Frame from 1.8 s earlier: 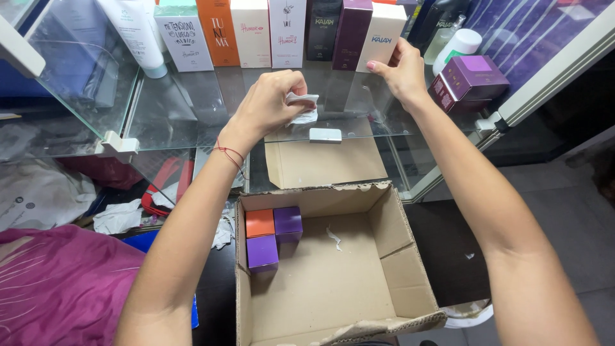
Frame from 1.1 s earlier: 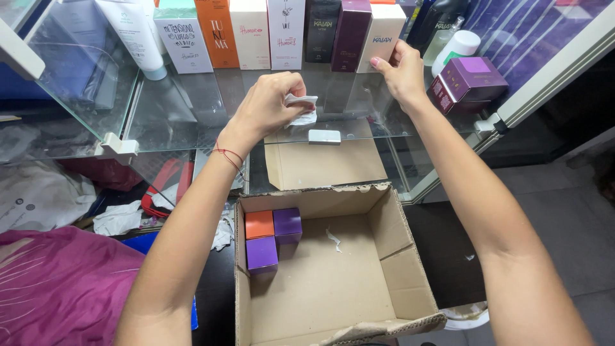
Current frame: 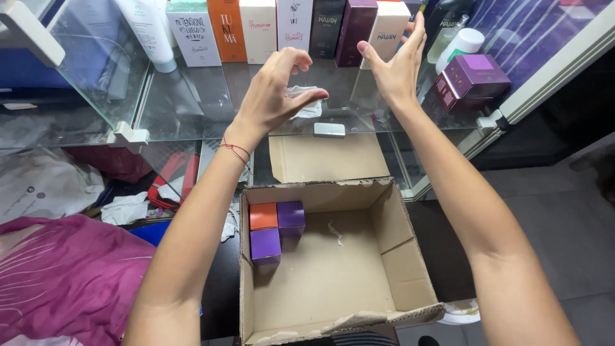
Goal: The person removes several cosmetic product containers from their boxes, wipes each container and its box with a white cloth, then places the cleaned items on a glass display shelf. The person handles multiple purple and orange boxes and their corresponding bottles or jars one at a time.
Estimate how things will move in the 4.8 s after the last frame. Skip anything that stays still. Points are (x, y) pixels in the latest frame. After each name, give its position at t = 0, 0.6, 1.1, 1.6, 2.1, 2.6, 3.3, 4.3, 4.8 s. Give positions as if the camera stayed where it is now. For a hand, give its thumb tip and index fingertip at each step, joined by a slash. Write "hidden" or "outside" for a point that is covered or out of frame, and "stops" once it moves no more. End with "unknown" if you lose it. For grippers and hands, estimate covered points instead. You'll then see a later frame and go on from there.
white wiping cloth: (306, 104) (306, 104) (306, 104) (313, 98) (271, 94) (241, 87) stops
purple cosmetic box: (291, 217) (291, 217) (292, 221) (295, 228) (330, 128) (322, 59) stops
left hand: (327, 93)/(308, 66) (316, 95)/(305, 85) (311, 95)/(299, 85) (322, 109)/(304, 114) (282, 80)/(259, 106) (326, 90)/(321, 25) (318, 75)/(322, 28) (320, 72)/(320, 26) (328, 73)/(317, 25)
right hand: (358, 45)/(420, 14) (364, 140)/(375, 109) (309, 244)/(294, 216) (304, 243)/(294, 215) (354, 150)/(347, 103) (325, 54)/(323, 47) (330, 49)/(315, 51) (335, 46)/(317, 56) (353, 36)/(337, 41)

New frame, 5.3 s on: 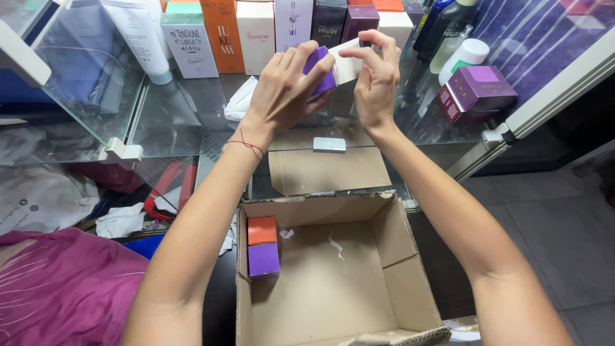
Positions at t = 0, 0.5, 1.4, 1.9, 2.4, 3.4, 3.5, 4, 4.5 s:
white wiping cloth: (239, 100) (239, 100) (239, 100) (239, 100) (239, 100) (239, 100) (239, 100) (251, 109) (311, 95)
purple cosmetic box: (320, 71) (319, 69) (317, 70) (319, 36) (300, 31) (222, 52) (219, 52) (213, 58) (227, 56)
white bottle with purple label: hidden hidden hidden (346, 71) (333, 76) (327, 88) stops
left hand: (328, 86)/(331, 55) (328, 84)/(328, 51) (327, 83)/(335, 37) (329, 42)/(349, 30) (293, 44)/(338, 35) (244, 62)/(176, 14) (242, 61)/(170, 17) (234, 59)/(165, 20) (299, 88)/(272, 68)
right hand: (367, 67)/(340, 55) (350, 61)/(352, 79) (336, 69)/(331, 53) (327, 82)/(333, 44) (325, 90)/(327, 59) (317, 81)/(334, 39) (297, 95)/(310, 51) (267, 122)/(254, 116) (320, 94)/(312, 86)

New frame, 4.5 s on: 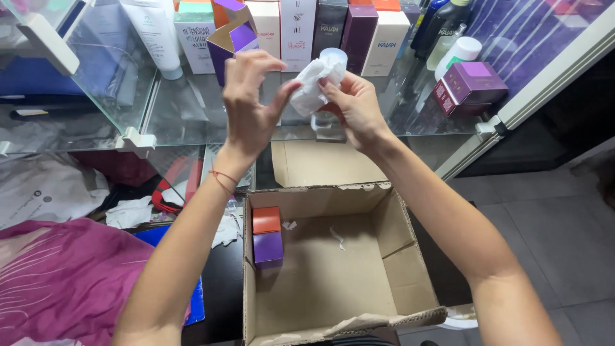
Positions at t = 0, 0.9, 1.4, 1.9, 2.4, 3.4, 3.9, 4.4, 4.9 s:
white wiping cloth: (313, 86) (337, 47) (337, 52) (323, 72) (325, 64) (333, 58) (323, 51) (350, 37) hidden
white bottle with purple label: (332, 63) (331, 66) (329, 64) (330, 40) (329, 45) (322, 36) (321, 24) (333, 47) (345, 61)
left hand: (302, 78)/(277, 58) (344, 90)/(330, 53) (340, 92)/(323, 58) (315, 51)/(328, 44) (308, 32)/(339, 48) (317, 39)/(340, 42) (307, 37)/(323, 36) (334, 77)/(330, 41) (346, 88)/(345, 46)
right hand: (321, 85)/(313, 78) (337, 60)/(337, 38) (341, 77)/(321, 43) (324, 89)/(310, 75) (329, 75)/(316, 50) (335, 69)/(319, 38) (328, 75)/(312, 45) (345, 62)/(337, 27) (364, 38)/(326, 46)

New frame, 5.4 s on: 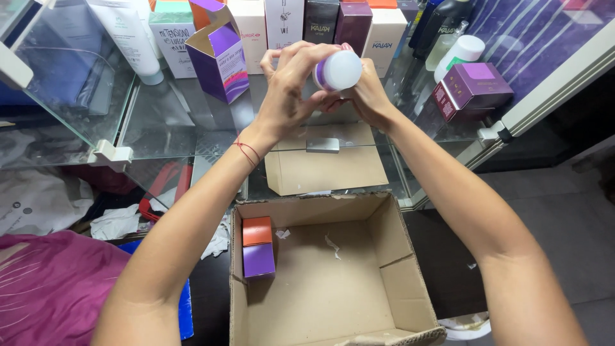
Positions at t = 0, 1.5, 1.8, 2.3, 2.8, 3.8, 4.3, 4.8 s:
purple cosmetic box: (219, 62) (243, 55) (265, 58) (267, 63) (265, 75) (266, 71) (260, 69) (259, 69)
white bottle with purple label: (336, 72) (305, 59) (311, 78) (308, 65) (295, 56) hidden hidden hidden
left hand: (335, 96)/(337, 52) (255, 75)/(234, 32) (265, 83)/(260, 55) (270, 82)/(267, 36) (282, 83)/(275, 41) (286, 85)/(269, 56) (291, 87)/(251, 42) (287, 84)/(255, 38)
right hand: (340, 53)/(322, 71) (280, 84)/(322, 40) (285, 97)/(330, 65) (284, 85)/(325, 44) (280, 79)/(311, 30) (280, 82)/(277, 51) (271, 94)/(267, 72) (268, 99)/(264, 69)

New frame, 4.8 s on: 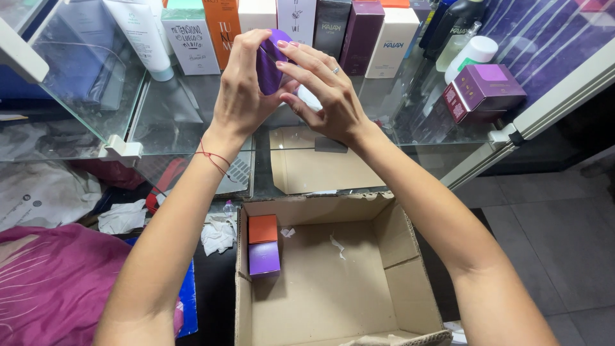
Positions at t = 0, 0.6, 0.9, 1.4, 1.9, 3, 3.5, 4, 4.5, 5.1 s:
white wiping cloth: (309, 97) (309, 97) (309, 97) (309, 97) (309, 97) (308, 11) (295, 87) (282, 73) (277, 125) (284, 66)
purple cosmetic box: (272, 64) (276, 72) (280, 72) (281, 72) (284, 67) (303, 74) (304, 74) (297, 63) (281, 58) (273, 71)
left hand: (299, 80)/(270, 33) (286, 66)/(268, 26) (270, 56)/(273, 34) (267, 54)/(270, 43) (270, 59)/(273, 48) (306, 100)/(283, 50) (301, 101)/(273, 48) (278, 69)/(279, 46) (256, 39)/(274, 51) (248, 43)/(285, 48)
right hand: (280, 95)/(277, 64) (283, 88)/(282, 51) (284, 89)/(281, 53) (287, 86)/(281, 47) (290, 84)/(280, 54) (313, 12)/outside (327, 102)/(278, 64) (309, 84)/(278, 52) (301, 126)/(270, 110) (303, 81)/(277, 50)

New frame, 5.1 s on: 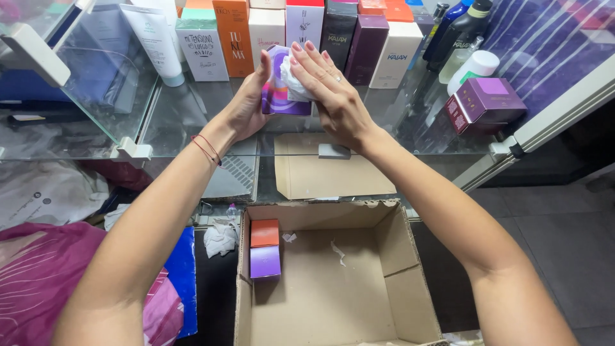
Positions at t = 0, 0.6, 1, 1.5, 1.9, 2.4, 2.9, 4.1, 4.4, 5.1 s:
white wiping cloth: (295, 79) (312, 59) (308, 99) (306, 114) (319, 111) (304, 63) (340, 67) (349, 104) stops
purple cosmetic box: (284, 83) (285, 77) (275, 66) (285, 70) (295, 78) (306, 97) (299, 104) (178, 81) (162, 83) (162, 83)
purple cosmetic box: (265, 262) (265, 262) (265, 262) (265, 262) (265, 262) (265, 262) (265, 262) (265, 262) (273, 268) (316, 243)
left hand: (262, 56)/(296, 61) (290, 81)/(279, 56) (293, 80)/(262, 37) (305, 91)/(273, 45) (308, 100)/(284, 49) (312, 116)/(304, 52) (303, 116)/(291, 68) (152, 72)/(135, 43) (257, 109)/(251, 57) (324, 106)/(324, 106)
right hand: (313, 92)/(288, 63) (313, 79)/(298, 57) (307, 80)/(289, 81) (310, 90)/(296, 94) (308, 84)/(302, 84) (316, 71)/(299, 68) (357, 55)/(348, 39) (285, 229)/(287, 220) (288, 303)/(281, 262) (340, 267)/(322, 219)

